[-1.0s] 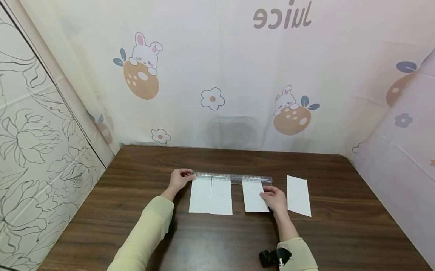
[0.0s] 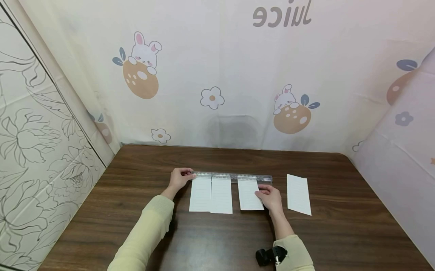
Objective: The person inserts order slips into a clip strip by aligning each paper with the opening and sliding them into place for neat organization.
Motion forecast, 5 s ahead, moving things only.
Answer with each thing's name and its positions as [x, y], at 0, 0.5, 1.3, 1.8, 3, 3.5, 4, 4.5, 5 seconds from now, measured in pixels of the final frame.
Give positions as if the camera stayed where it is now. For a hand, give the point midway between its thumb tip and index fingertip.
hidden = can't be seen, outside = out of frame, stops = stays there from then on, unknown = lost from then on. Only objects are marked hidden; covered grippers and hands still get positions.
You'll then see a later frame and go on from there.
right hand: [264, 191] [263, 191] [259, 191] [258, 190] [260, 190] [272, 189] [292, 187] [306, 188] [312, 193]

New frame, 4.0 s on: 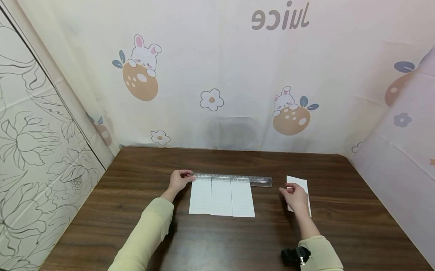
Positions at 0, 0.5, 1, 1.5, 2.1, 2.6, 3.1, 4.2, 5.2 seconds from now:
white paper order slip: [298, 196] [298, 196] [298, 196] [298, 197] [297, 196] [296, 197] [295, 198] [290, 198] [280, 199]
right hand: [292, 188] [306, 189] [311, 194] [313, 197] [312, 198] [312, 198] [311, 198] [306, 196] [295, 199]

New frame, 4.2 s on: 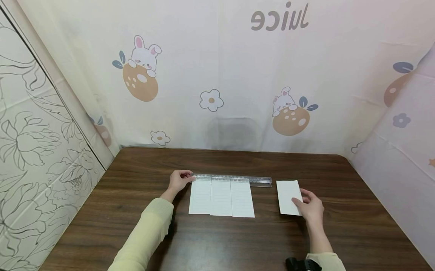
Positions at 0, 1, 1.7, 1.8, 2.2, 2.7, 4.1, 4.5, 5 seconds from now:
white paper order slip: [290, 198] [280, 199] [274, 198] [274, 198] [271, 197] [268, 196] [263, 196] stops
right hand: [305, 196] [295, 199] [289, 197] [288, 196] [285, 195] [282, 194] [276, 194] stops

